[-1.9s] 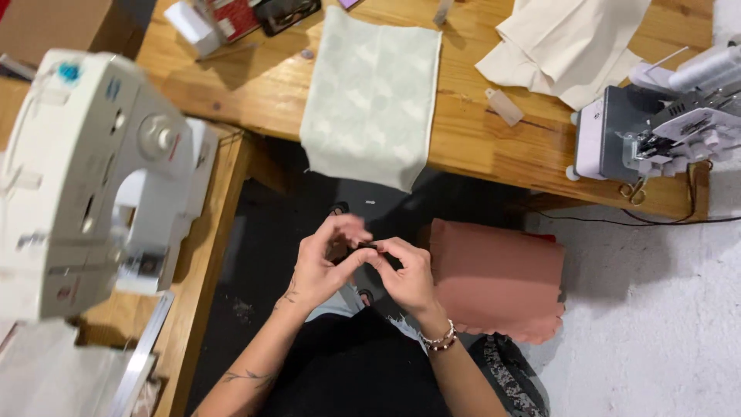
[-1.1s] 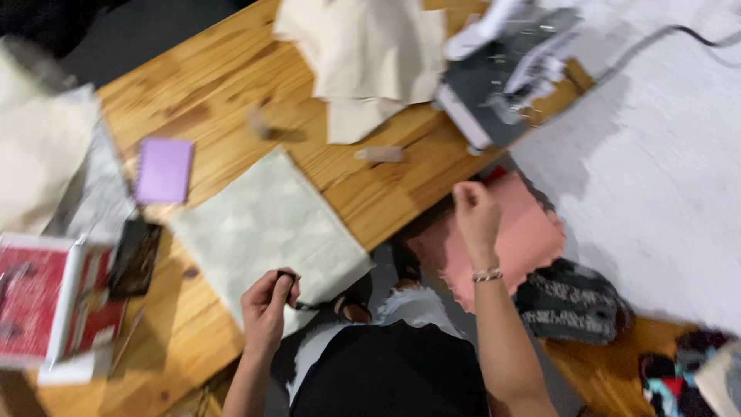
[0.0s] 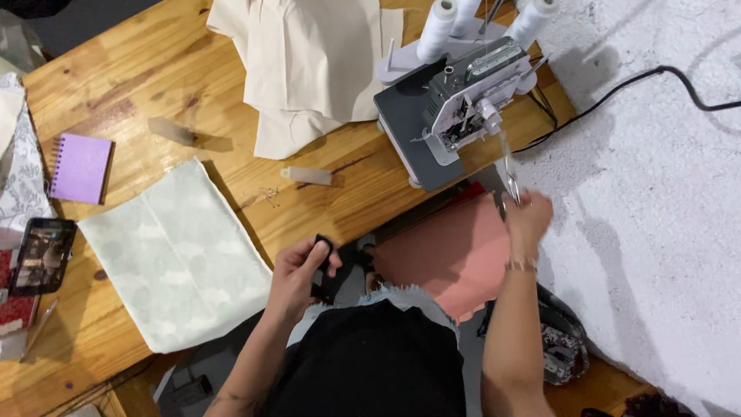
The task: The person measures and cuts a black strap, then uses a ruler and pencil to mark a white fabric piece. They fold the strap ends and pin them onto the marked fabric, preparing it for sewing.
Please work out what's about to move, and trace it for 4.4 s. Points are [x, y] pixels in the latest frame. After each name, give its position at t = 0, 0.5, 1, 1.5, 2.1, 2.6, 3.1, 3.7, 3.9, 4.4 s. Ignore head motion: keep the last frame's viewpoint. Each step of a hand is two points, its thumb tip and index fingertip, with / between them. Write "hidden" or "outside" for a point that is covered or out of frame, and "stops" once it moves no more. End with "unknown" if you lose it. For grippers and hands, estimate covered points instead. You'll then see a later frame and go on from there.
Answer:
black strap: [323, 257] [336, 252] [296, 261] [289, 265] [302, 282] [288, 289] [303, 289] [320, 292] [317, 285] [270, 308]
metal scissors: [511, 180] [404, 302] [358, 296] [345, 302] [322, 303] [310, 308] [335, 293] [517, 214] [506, 161] [482, 154]
left hand: [325, 244]/[335, 248] [335, 234]/[356, 231] [289, 247]/[313, 239] [283, 253]/[307, 249] [316, 277]/[318, 303] [302, 281]/[304, 304] [316, 286]/[323, 296] [318, 284]/[329, 296] [316, 278]/[333, 281] [269, 302]/[285, 288]
right hand: [504, 197]/[516, 200] [414, 331]/[426, 328] [375, 319]/[396, 319] [383, 335]/[389, 321] [379, 319]/[369, 324] [360, 331]/[369, 326] [379, 321]/[381, 312] [475, 212]/[481, 228] [504, 176]/[508, 177] [443, 199]/[452, 202]

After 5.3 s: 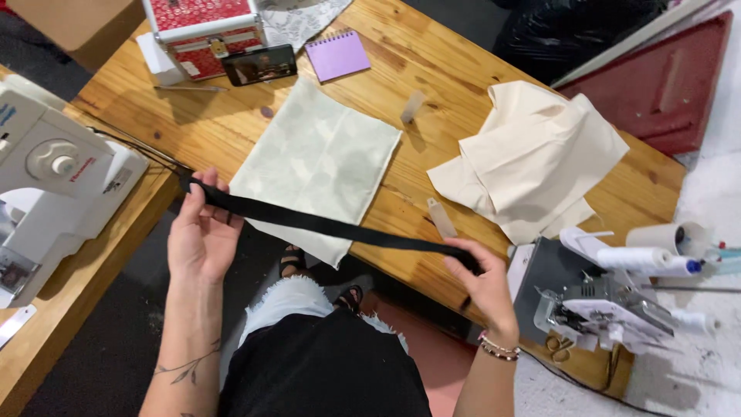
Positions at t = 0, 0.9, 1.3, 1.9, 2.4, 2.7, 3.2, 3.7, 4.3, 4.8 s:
black strap: [336, 228] [404, 47] [397, 63] stops
pale green-white patterned fabric piece: [318, 168] [318, 168] [318, 168] [323, 183] [322, 172] [322, 171] [326, 180] stops
left hand: [197, 184]/[201, 175] [323, 37]/[321, 43] [327, 74]/[325, 66] [302, 101]/[299, 105] [294, 100]/[291, 87] [339, 140]/[346, 123] [329, 130]/[322, 102] [327, 134]/[316, 100] [267, 232]/[262, 216] [128, 328]/[119, 321]
right hand: [441, 260]/[444, 239] [478, 52]/[479, 38] [419, 116]/[426, 124] [402, 155]/[402, 161] [393, 137]/[400, 142] [356, 140]/[376, 125] [356, 144]/[389, 135] [356, 145]/[390, 140] [329, 179]/[349, 150] [211, 275]/[210, 251]

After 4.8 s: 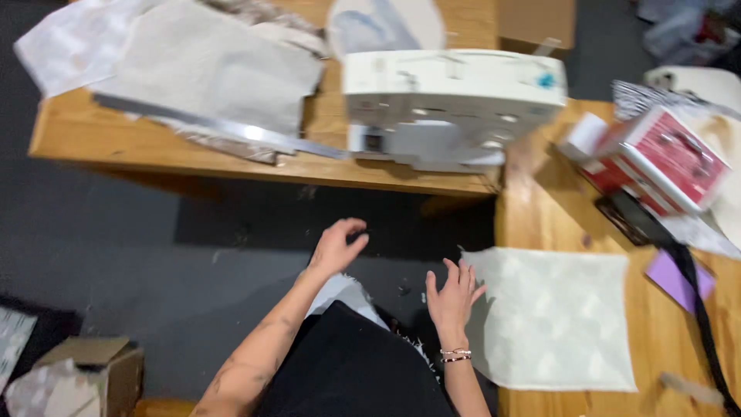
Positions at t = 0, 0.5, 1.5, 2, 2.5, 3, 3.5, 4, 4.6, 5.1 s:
long steel ruler: [226, 130] [213, 116] [409, 259] [377, 238] [308, 156] [283, 146] [269, 121] [263, 116] [255, 108] [219, 54]
off-white fabric bag with pinned black loops: [214, 70] [214, 70] [214, 70] [214, 70] [214, 70] [231, 83] [218, 72] [212, 66] [207, 67] [180, 36]
left hand: [366, 239]/[365, 226] [264, 138]/[267, 146] [393, 224]/[405, 230] [365, 206]/[374, 215] [304, 60]/[306, 48] [288, 29]/[296, 34] [264, 3]/[274, 8] outside outside outside
right hand: [429, 275]/[446, 262] [298, 153]/[297, 127] [441, 309]/[449, 298] [384, 272]/[393, 265] [295, 196]/[307, 197] [273, 169]/[289, 171] [267, 157]/[284, 159] [260, 161]/[279, 162] [256, 150]/[276, 150] [238, 112]/[299, 98]

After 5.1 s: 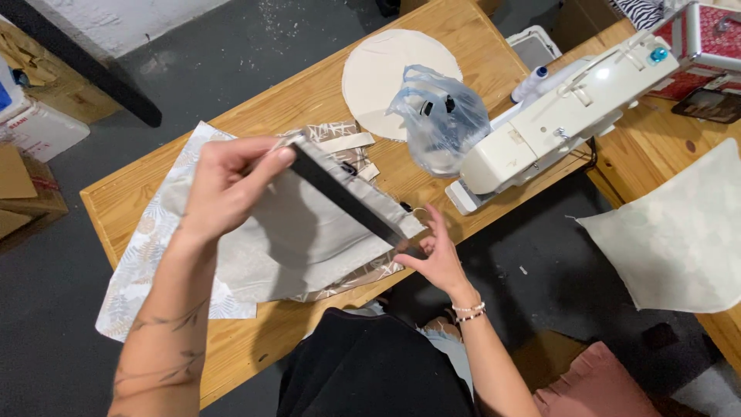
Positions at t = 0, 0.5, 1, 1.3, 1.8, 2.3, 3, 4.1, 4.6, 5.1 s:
long steel ruler: [388, 232] [376, 258] [390, 258] [412, 258] [418, 271] [423, 274] [429, 283] [466, 296] [489, 277] [482, 288]
off-white fabric bag with pinned black loops: [295, 232] [303, 241] [322, 234] [337, 225] [336, 232] [346, 228] [349, 227] [354, 266] [380, 261] [401, 265]
left hand: [288, 157]/[298, 162] [248, 168]/[239, 199] [290, 158]/[296, 169] [292, 146]/[301, 149] [304, 141]/[309, 155] [319, 118]/[317, 136] [334, 104]/[317, 127] [220, 176]/[222, 196] [265, 214]/[268, 188] [275, 211]/[289, 197]
right hand: [395, 260]/[427, 207] [392, 262]/[412, 255] [392, 276]/[416, 233] [423, 280]/[432, 271] [429, 297]/[431, 288] [434, 300]/[438, 302] [441, 310]/[432, 300] [520, 325]/[522, 336] [542, 314]/[542, 317] [563, 320]/[556, 298]

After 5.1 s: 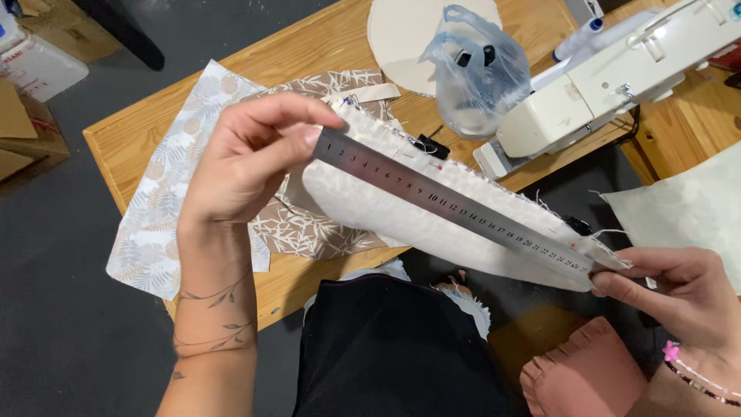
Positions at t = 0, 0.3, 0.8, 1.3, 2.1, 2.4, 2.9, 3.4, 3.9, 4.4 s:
long steel ruler: [533, 244] [531, 245] [528, 245] [529, 247] [545, 225] [637, 225] outside outside outside outside
off-white fabric bag with pinned black loops: [446, 214] [450, 216] [438, 213] [439, 211] [264, 159] [252, 169] [616, 193] hidden hidden hidden
left hand: [320, 137]/[337, 123] [334, 148]/[339, 124] [329, 140]/[327, 112] [320, 139]/[319, 115] [215, 105]/[207, 77] [241, 48]/[243, 37] [668, 199]/[687, 183] outside outside outside
right hand: [601, 286]/[595, 264] [600, 286]/[594, 263] [588, 280]/[580, 272] [579, 279]/[567, 269] [594, 274]/[588, 252] [656, 290]/[656, 272] outside outside outside outside

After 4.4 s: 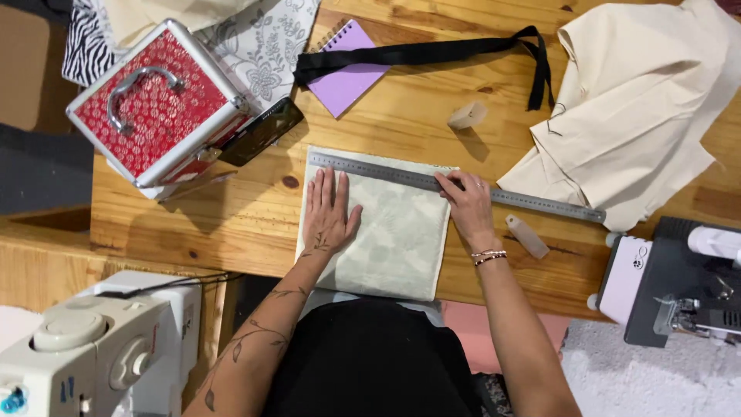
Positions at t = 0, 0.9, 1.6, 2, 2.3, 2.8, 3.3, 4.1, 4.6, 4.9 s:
left hand: [363, 207]/[345, 174] [361, 209]/[342, 173] [361, 208]/[343, 171] [361, 207]/[346, 171] [362, 207]/[345, 172] [361, 208]/[346, 172] [361, 209]/[344, 172] [377, 216]/[361, 175] stops
right hand: [439, 193]/[435, 176] [442, 190]/[434, 175] [472, 188]/[479, 171] [478, 193]/[468, 186] [478, 192]/[470, 186] [476, 193]/[472, 188] [473, 190]/[473, 189] [470, 203]/[471, 187] [404, 225]/[398, 213] [260, 236]/[244, 226]

